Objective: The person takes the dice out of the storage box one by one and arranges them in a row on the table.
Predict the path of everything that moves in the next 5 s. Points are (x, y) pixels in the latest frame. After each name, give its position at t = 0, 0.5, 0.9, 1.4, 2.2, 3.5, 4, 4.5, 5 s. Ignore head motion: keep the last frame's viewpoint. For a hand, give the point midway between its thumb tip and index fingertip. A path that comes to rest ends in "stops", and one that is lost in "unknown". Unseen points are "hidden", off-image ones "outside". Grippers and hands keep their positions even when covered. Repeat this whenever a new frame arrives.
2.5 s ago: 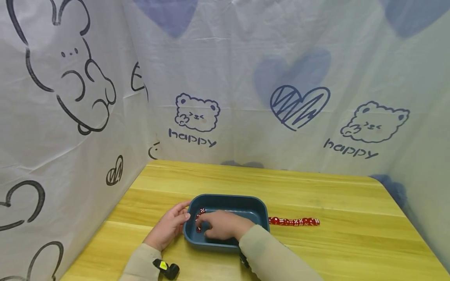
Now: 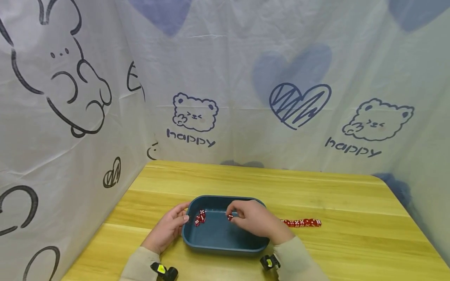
red die with white pips: (230, 218) (252, 209) (263, 210) (281, 208) (320, 213) (322, 224) stops
right hand: (227, 214) (246, 206) (258, 207) (275, 206) (310, 210) (314, 220) (312, 219) (309, 213) (298, 206)

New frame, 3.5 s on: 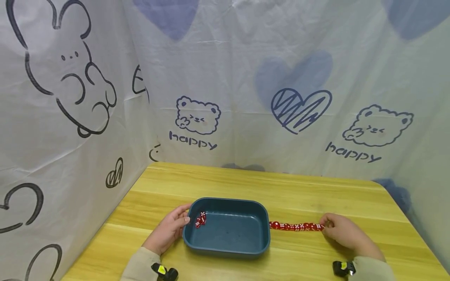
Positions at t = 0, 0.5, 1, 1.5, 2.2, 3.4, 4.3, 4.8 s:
right hand: (315, 224) (313, 223) (310, 216) (298, 209) (272, 209) (226, 211) (204, 218) (202, 220)

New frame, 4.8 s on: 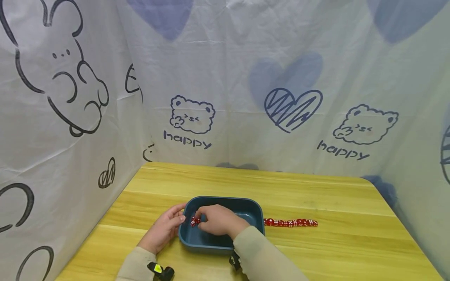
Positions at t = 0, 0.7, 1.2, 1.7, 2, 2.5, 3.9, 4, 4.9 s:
red die with white pips: (198, 221) (199, 220) (202, 226) (203, 230) (201, 227) (203, 222) (233, 211) (236, 210) (283, 207)
right hand: (197, 219) (200, 217) (201, 224) (203, 226) (200, 224) (202, 219) (230, 206) (233, 205) (276, 204)

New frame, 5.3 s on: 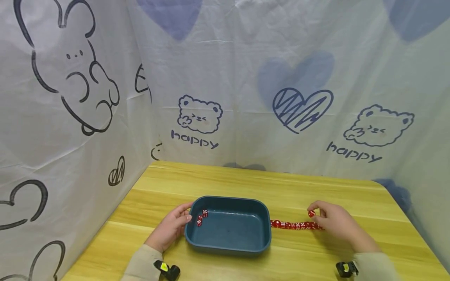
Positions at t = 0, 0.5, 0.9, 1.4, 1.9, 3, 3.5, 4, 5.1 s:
red die with white pips: (311, 214) (327, 222) (329, 225) stops
right hand: (304, 210) (318, 217) (319, 221) (318, 222) (317, 220) (286, 206) (271, 203) (256, 200) (213, 200)

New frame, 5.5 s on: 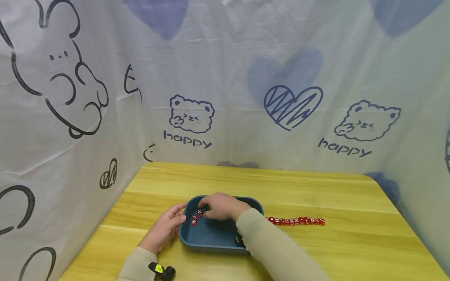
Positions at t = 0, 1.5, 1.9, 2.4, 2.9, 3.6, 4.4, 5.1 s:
red die with white pips: (200, 212) (201, 220) (201, 215) (206, 203) (218, 198) (251, 197) (289, 206) (324, 207)
right hand: (201, 208) (201, 217) (201, 212) (206, 201) (217, 195) (247, 194) (283, 203) (314, 203)

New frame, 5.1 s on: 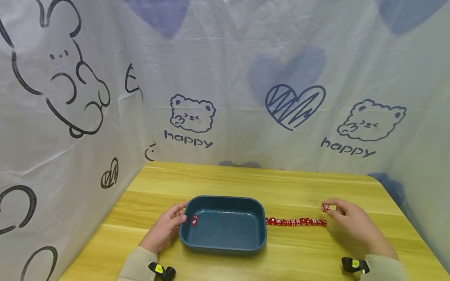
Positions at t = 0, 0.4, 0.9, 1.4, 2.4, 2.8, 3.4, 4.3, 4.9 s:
red die with white pips: (326, 208) (331, 217) (331, 221) stops
right hand: (316, 203) (322, 212) (322, 216) (321, 217) (320, 217) (317, 211) (299, 207) (263, 204) (236, 198)

